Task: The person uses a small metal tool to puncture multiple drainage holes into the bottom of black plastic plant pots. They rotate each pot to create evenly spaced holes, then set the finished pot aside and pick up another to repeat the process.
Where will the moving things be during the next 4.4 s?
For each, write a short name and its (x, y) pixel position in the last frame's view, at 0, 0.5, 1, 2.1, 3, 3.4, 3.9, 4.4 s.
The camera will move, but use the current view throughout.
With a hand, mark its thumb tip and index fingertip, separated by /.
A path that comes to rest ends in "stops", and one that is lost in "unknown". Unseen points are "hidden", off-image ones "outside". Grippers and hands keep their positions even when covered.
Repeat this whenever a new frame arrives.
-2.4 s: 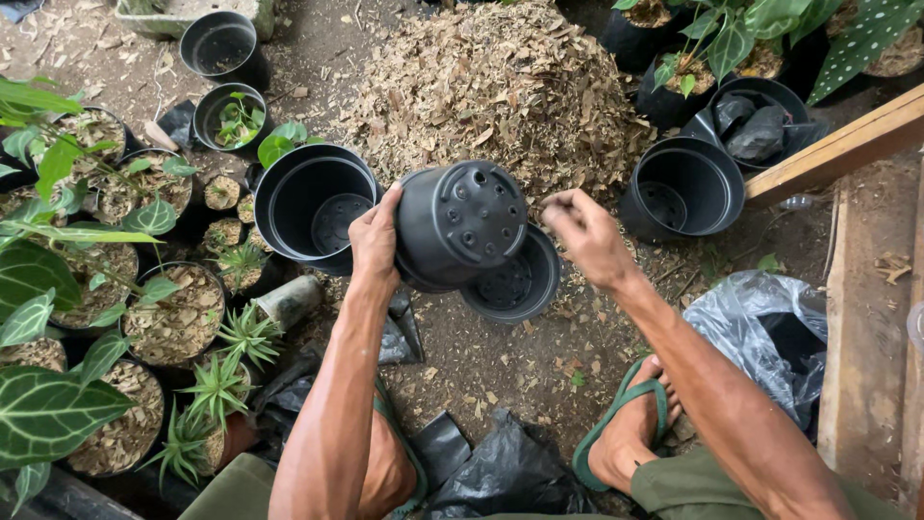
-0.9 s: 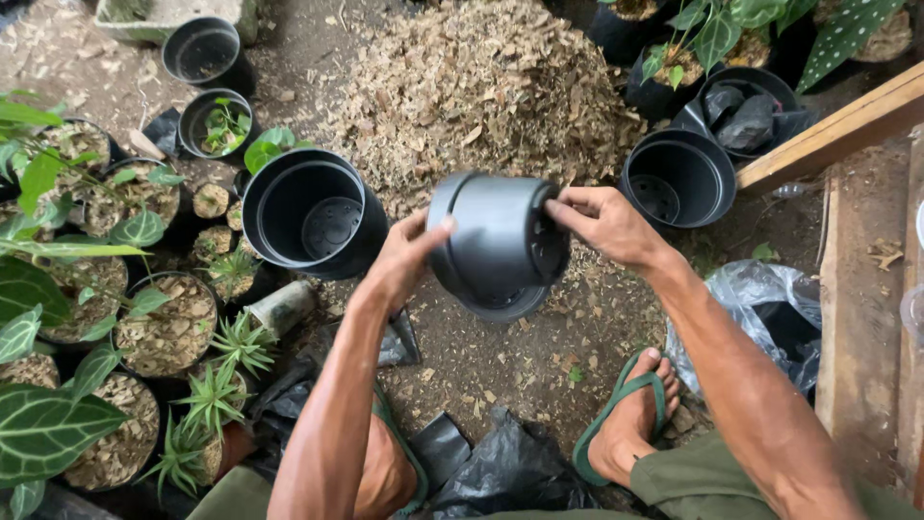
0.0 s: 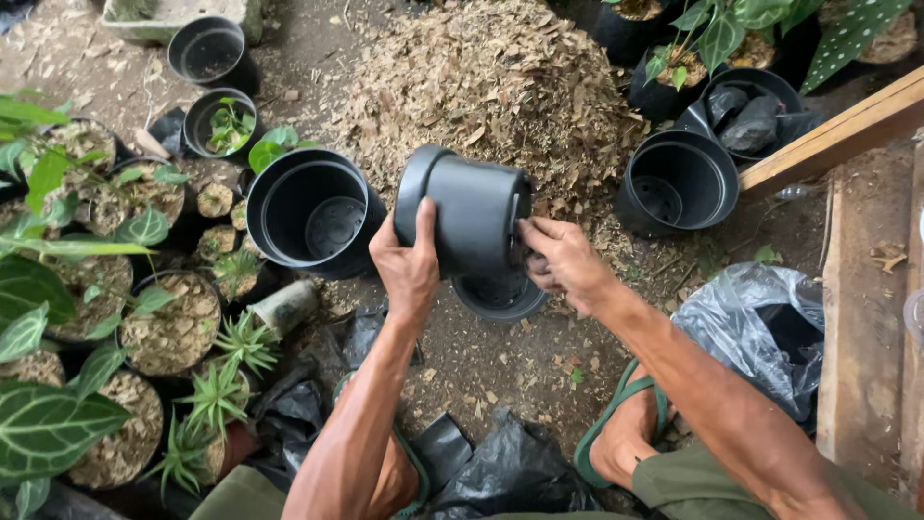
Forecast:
black plastic plant pot: (462, 214) (467, 194) (479, 185) (463, 230) (470, 248) (468, 236) (479, 190) (441, 222)
left hand: (428, 206)/(433, 204) (445, 218)/(444, 217) (475, 239)/(462, 220) (421, 200)/(424, 199) (438, 206)/(440, 215) (438, 213)/(443, 215) (475, 262)/(467, 247) (410, 197)/(415, 200)
right hand: (527, 228)/(509, 241) (536, 210)/(536, 236) (540, 225)/(539, 242) (533, 213)/(526, 218) (527, 225)/(538, 221) (520, 226)/(516, 240) (541, 232)/(543, 252) (527, 233)/(534, 248)

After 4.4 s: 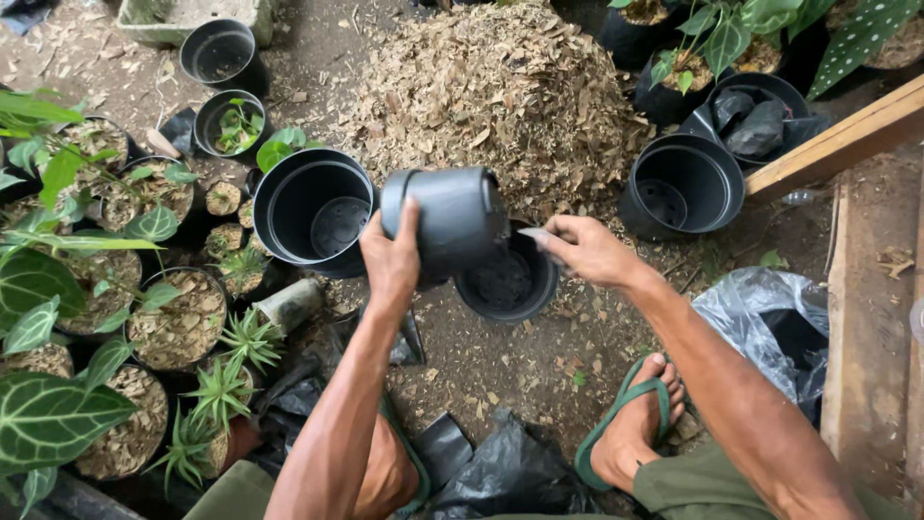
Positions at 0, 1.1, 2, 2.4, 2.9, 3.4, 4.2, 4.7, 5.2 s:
black plastic plant pot: (445, 222) (476, 257) (473, 258) (476, 265) (470, 250) (485, 214) (462, 221) (469, 211) (455, 221)
small metal tool: (534, 234) (534, 209) (525, 209) (525, 219) (520, 226) (521, 226) (523, 226) (536, 213) (549, 199)
left hand: (415, 198)/(420, 201) (427, 204)/(444, 218) (425, 205)/(437, 221) (437, 209)/(442, 229) (432, 215)/(439, 218) (467, 246)/(460, 223) (439, 219)/(443, 218) (470, 260)/(465, 254) (416, 201)/(425, 205)
right hand: (531, 234)/(537, 250) (531, 223)/(537, 236) (540, 210)/(547, 207) (536, 222)/(542, 218) (520, 224)/(517, 246) (538, 220)/(537, 244) (530, 226)/(533, 240) (528, 243)/(537, 267) (550, 195)/(552, 219)

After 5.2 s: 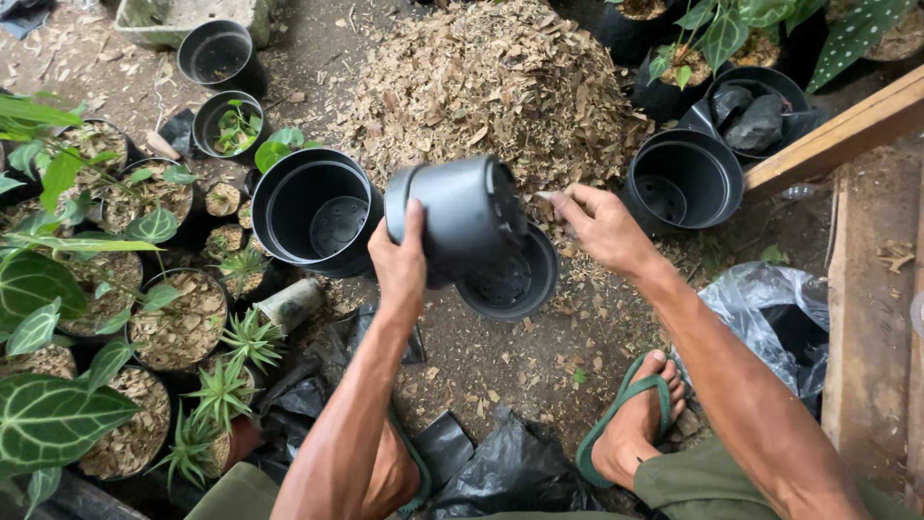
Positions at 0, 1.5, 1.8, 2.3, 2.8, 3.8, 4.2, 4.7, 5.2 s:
black plastic plant pot: (453, 220) (467, 240) (463, 215) (474, 237) (474, 194) (444, 208) (467, 190) (458, 218) (472, 234)
small metal tool: (547, 196) (518, 225) (523, 222) (531, 216) (523, 224) (507, 238) (524, 226) (548, 209) (531, 223)
left hand: (414, 199)/(424, 203) (429, 216)/(437, 221) (440, 232)/(439, 230) (441, 219)/(445, 225) (454, 229)/(450, 206) (402, 203)/(409, 200) (452, 227)/(445, 231) (401, 193)/(416, 189) (421, 201)/(435, 200)
right hand: (548, 192)/(550, 217) (525, 229)/(518, 246) (527, 227)/(533, 250) (541, 216)/(548, 226) (538, 215)/(534, 218) (508, 244)/(511, 268) (526, 234)/(532, 260) (534, 239)/(539, 221) (515, 245)/(509, 235)

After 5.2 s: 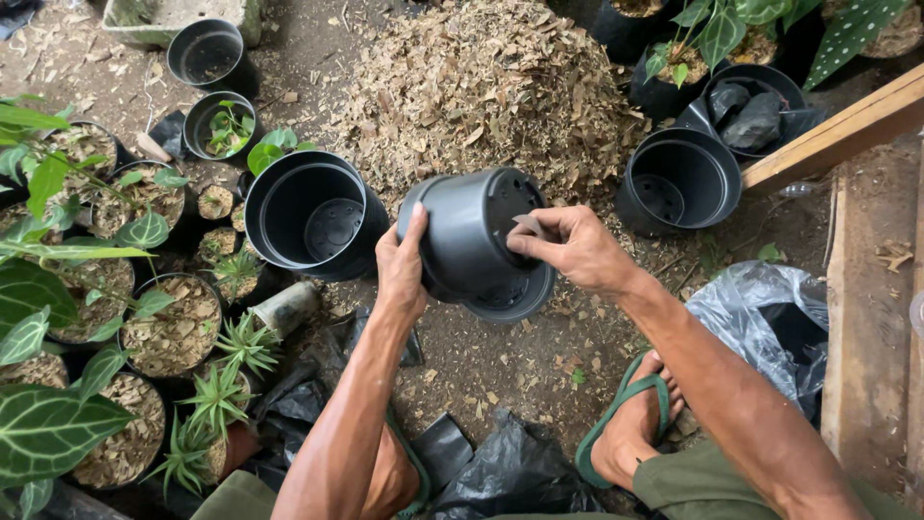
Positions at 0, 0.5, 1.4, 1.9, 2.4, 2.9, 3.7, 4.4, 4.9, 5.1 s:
black plastic plant pot: (469, 235) (430, 224) (471, 266) (453, 224) (462, 197) (470, 240) (465, 248) (482, 202) (470, 224) (467, 215)
small metal tool: (528, 224) (546, 226) (504, 233) (502, 239) (520, 217) (540, 192) hidden hidden hidden hidden
left hand: (417, 203)/(431, 201) (384, 195)/(393, 199) (430, 206)/(431, 227) (412, 200)/(417, 204) (442, 217)/(430, 216) (412, 195)/(428, 203) (429, 204)/(436, 206) (447, 224)/(449, 210) (437, 208)/(444, 211) (431, 203)/(440, 205)
right hand: (513, 246)/(507, 237) (528, 230)/(527, 230) (532, 226)/(514, 222) (508, 236)/(513, 263) (527, 238)/(535, 261) (554, 194)/(560, 191) (533, 225)/(528, 226) (544, 208)/(532, 215) (523, 242)/(526, 235) (532, 232)/(534, 230)

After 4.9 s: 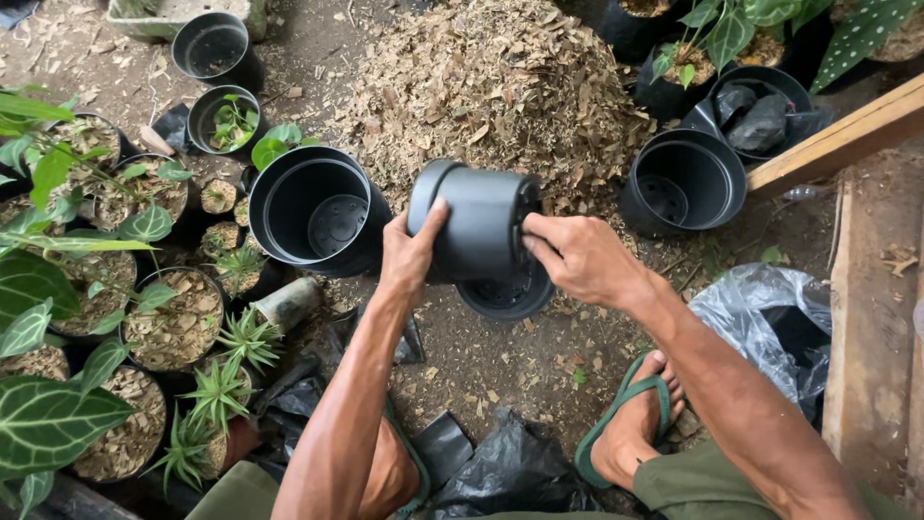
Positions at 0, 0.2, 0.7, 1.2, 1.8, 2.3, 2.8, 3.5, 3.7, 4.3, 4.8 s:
black plastic plant pot: (474, 222) (470, 214) (458, 182) (474, 225) (484, 258) (455, 236) (447, 217) (485, 170) (581, 91) (679, 162) (690, 179)
small metal tool: hidden hidden hidden (538, 221) (517, 251) (525, 231) (545, 229) (586, 174) (724, 142) (718, 162) (535, 168)
left hand: (441, 205)/(447, 209) (434, 201)/(443, 203) (445, 216)/(440, 221) (425, 196)/(440, 197) (439, 211)/(457, 217) (416, 203)/(422, 205) (378, 188)/(398, 189) (452, 161)/(450, 150) (591, 177)/(596, 154) (652, 187)/(653, 166) (420, 179)/(364, 168)
right hand: (526, 241)/(530, 234) (535, 232)/(538, 229) (533, 229)/(534, 254) (526, 243)/(524, 217) (523, 250)/(516, 237) (530, 225)/(537, 222) (533, 243)/(536, 242) (569, 167)/(570, 177) (705, 118)/(698, 140) (700, 139)/(703, 163) (513, 158)/(521, 162)

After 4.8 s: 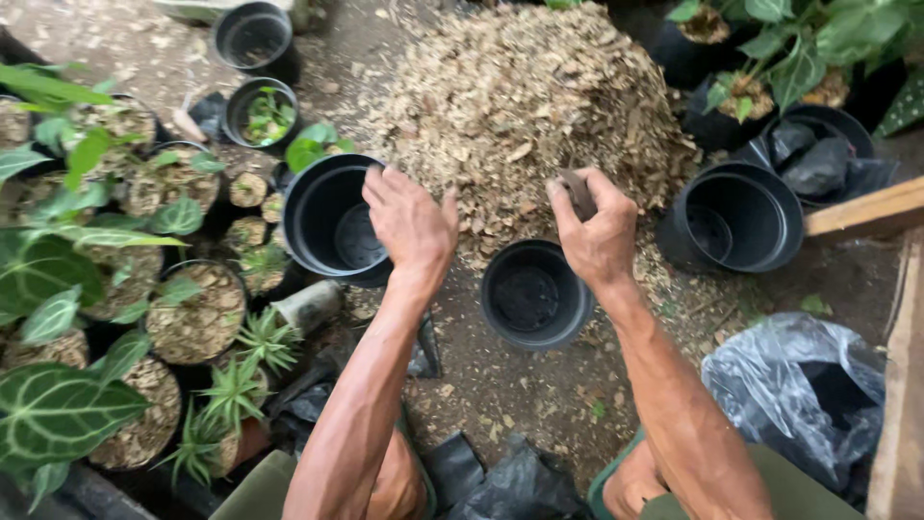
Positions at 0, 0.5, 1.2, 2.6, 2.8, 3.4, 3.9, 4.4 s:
black plastic plant pot: (341, 217) (346, 212) (460, 164) (506, 254) (509, 251) (516, 215) (513, 242) (517, 255)
small metal tool: (576, 194) (563, 199) (598, 170) hidden hidden (568, 248) (583, 234) (580, 230)
left hand: (452, 190)/(397, 174) (409, 189)/(407, 203) (407, 114)/(418, 130) (481, 200)/(478, 205) (476, 202)/(477, 206) (483, 233)/(476, 223) (474, 220)/(474, 210) (478, 213)/(479, 213)
right hand: (554, 182)/(561, 185) (538, 191)/(544, 197) (608, 174)/(609, 175) (576, 250)/(567, 245) (567, 247)/(555, 249) (576, 244)/(570, 267) (568, 252)/(570, 243) (561, 243)/(568, 229)

